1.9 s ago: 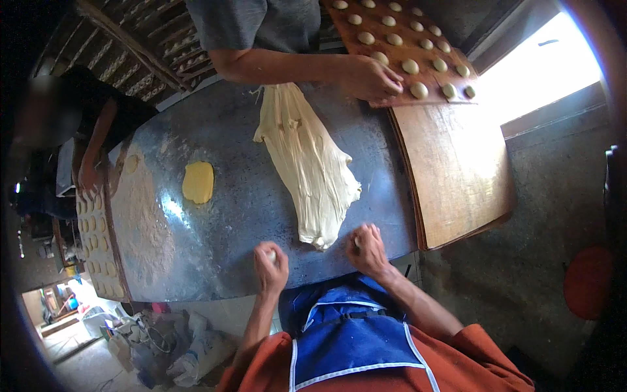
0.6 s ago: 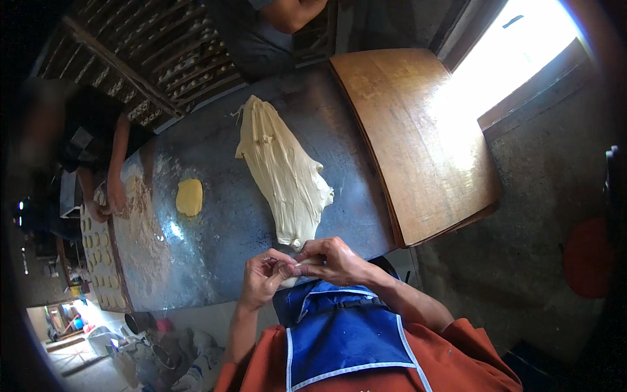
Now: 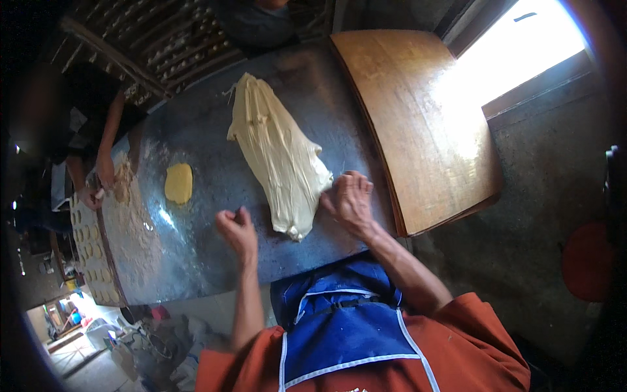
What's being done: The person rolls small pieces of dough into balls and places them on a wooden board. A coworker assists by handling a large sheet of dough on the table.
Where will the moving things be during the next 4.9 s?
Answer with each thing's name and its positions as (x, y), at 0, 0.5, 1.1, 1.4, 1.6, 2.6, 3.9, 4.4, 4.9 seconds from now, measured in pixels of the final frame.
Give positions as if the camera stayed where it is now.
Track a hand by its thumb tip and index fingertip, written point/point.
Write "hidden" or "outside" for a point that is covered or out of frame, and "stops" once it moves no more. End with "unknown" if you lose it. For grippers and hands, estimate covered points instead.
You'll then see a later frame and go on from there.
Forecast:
small dough ball: (236, 221) (258, 252) (252, 260) (241, 261) (243, 268) (416, 166) stops
small dough ball: (333, 240) (349, 231) (350, 227) (354, 226) (365, 223) (425, 204) stops
left hand: (246, 216)/(238, 221) (257, 239)/(249, 239) (248, 247)/(242, 247) (244, 259)/(239, 253) (245, 271)/(249, 262) (319, 246)/(312, 232) (223, 204)/(220, 193) (298, 230)/(316, 236) (307, 214)/(327, 221)
right hand: (327, 207)/(340, 191) (344, 223)/(346, 214) (342, 218)/(348, 212) (349, 222)/(354, 218) (353, 228)/(355, 218) (373, 212)/(364, 183) (273, 289)/(263, 252) (312, 260)/(320, 242) (320, 252)/(324, 253)

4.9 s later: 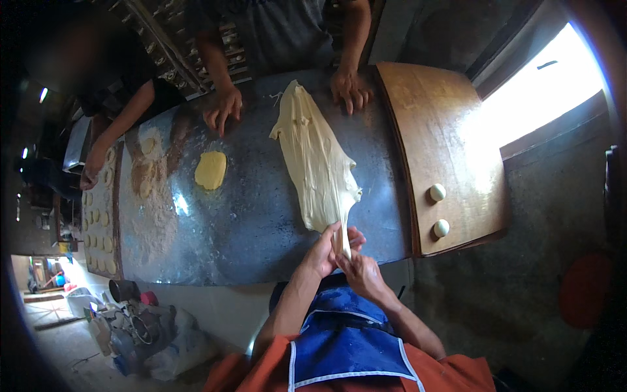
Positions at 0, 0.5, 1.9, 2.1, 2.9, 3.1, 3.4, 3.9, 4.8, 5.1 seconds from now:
small dough ball: hidden (327, 265) (268, 236) (275, 230) (252, 244) (262, 251) (285, 232) (284, 280) (292, 250) (309, 241)
small dough ball: hidden (302, 242) (375, 239) (375, 237) (377, 227) (377, 231) (377, 241) (376, 242) (369, 251) (373, 246)
left hand: (332, 223)/(349, 232) (331, 249)/(333, 246) (272, 230)/(261, 229) (275, 223)/(269, 223) (259, 236)/(252, 236) (270, 244)/(264, 240) (290, 235)/(289, 216) (298, 285)/(277, 263) (284, 227)/(275, 224) (297, 241)/(288, 240)
right hand: (340, 259)/(342, 261) (302, 243)/(297, 241) (362, 234)/(373, 220) (346, 227)/(358, 217) (372, 219)/(380, 214) (360, 241)/(365, 238) (372, 243)/(377, 231) (368, 244)/(370, 236) (356, 229)/(362, 219) (369, 239)/(375, 223)

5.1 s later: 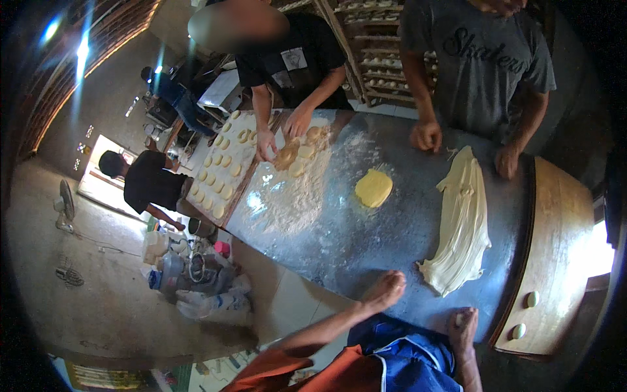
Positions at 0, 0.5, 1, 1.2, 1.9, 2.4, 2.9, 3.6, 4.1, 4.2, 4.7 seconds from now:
small dough ball: (420, 292) (452, 291) (490, 288) (553, 310) stops
small dough ball: (458, 319) (459, 321) (459, 322) (532, 351) (535, 340) stops
small dough ball: hidden hidden hidden hidden hidden hidden hidden hidden (446, 345) (439, 335) (399, 285)
small dough ball: hidden hidden hidden hidden hidden hidden hidden (451, 331) (403, 284) hidden hidden
left hand: (408, 286)/(403, 283) (396, 264)/(393, 259) (481, 297)/(502, 297) (546, 311)/(569, 304) (438, 299)/(433, 284) (437, 288)/(440, 293) (436, 302)/(432, 315) (444, 286)/(446, 293) (455, 350)/(448, 346) (433, 329)/(430, 323) (406, 277)/(400, 267)
right hand: (459, 312)/(471, 301) (462, 301)/(466, 295) (454, 327)/(459, 320) (527, 348)/(541, 349) (465, 334)/(492, 318) (448, 281)/(460, 265) (445, 288)/(431, 299) (443, 333)/(437, 315) (396, 289)/(399, 273) (409, 301)/(413, 282) (447, 299)/(460, 293)

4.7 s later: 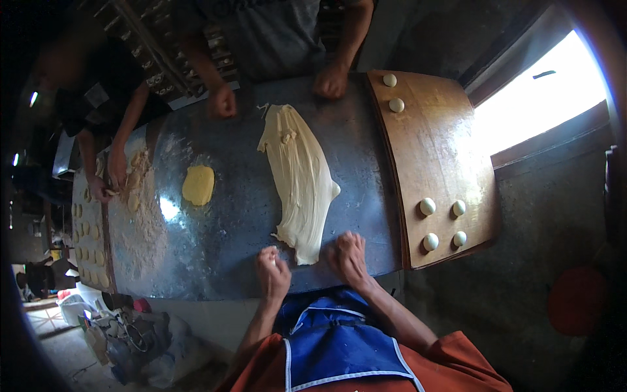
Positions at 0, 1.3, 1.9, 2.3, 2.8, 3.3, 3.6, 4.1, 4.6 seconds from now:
small dough ball: (275, 261) (264, 271) (267, 271) (297, 274) (248, 273) (236, 243) (235, 243) (248, 264) (449, 206)
small dough ball: hidden (342, 254) (353, 255) (323, 271) (375, 262) hidden hidden hidden (431, 244)
left hand: (278, 249)/(265, 244) (262, 256)/(255, 256) (271, 270)/(262, 254) (306, 273)/(302, 261) (254, 265)/(243, 261) (249, 238)/(240, 237) (244, 239)/(235, 236) (253, 267)/(250, 255) (440, 217)/(472, 197)
right hand: (333, 247)/(343, 235) (343, 243)/(350, 237) (348, 259)/(347, 249) (311, 280)/(310, 266) (358, 266)/(360, 258) (343, 225)/(350, 219) (348, 223)/(357, 217) (352, 255)/(356, 251) (429, 247)/(442, 236)

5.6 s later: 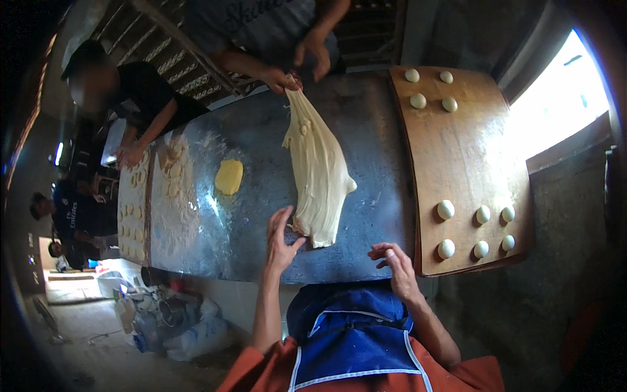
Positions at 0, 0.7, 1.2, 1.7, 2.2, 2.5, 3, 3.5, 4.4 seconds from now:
small dough ball: hidden hidden (320, 274) (294, 277) (290, 253) (291, 254) (273, 227) (276, 253) (286, 244)
small dough ball: hidden hidden (301, 237) (317, 248) (355, 262) (361, 247) (372, 221) (371, 254) hidden
left hand: (303, 237)/(293, 210) (331, 230)/(346, 240) (325, 240)/(331, 249) (300, 279)/(303, 273) (295, 251)/(284, 245) (300, 250)/(291, 246) (284, 228)/(276, 226) (284, 247)/(277, 245) (285, 250)/(292, 239)
right hand: (388, 251)/(373, 248) (330, 261)/(335, 258) (294, 243)/(291, 225) (323, 246)/(318, 241) (359, 267)/(361, 254) (352, 256)/(352, 246) (361, 223)/(375, 207) (366, 248)/(372, 239) (372, 249)/(375, 243)

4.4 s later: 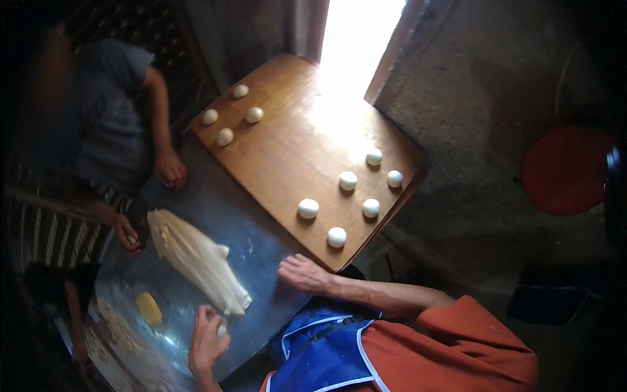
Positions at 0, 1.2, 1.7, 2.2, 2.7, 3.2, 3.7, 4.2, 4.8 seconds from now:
small dough ball: (221, 330) (392, 139) stops
small dough ball: hidden hidden hidden hidden (280, 309) (246, 322) (216, 332) (230, 321) (211, 321)
small dough ball: hidden hidden hidden hidden (297, 338) (225, 331) (277, 279) hidden hidden
left hand: (225, 335)/(222, 324) (231, 305)/(216, 293) (262, 305)/(233, 298) (271, 333)/(254, 323) (253, 285)/(261, 292) (278, 317)/(275, 320) (212, 317)/(195, 321) (229, 311)/(222, 317) (220, 313)/(213, 319)
right hand: (287, 281)/(286, 275) (390, 178)/(402, 148) (280, 295)/(263, 280) (247, 303)/(250, 315) (295, 345)/(293, 343) (224, 340)/(221, 335) (273, 272)/(256, 254) (260, 294)/(258, 284) (255, 273)/(257, 260)

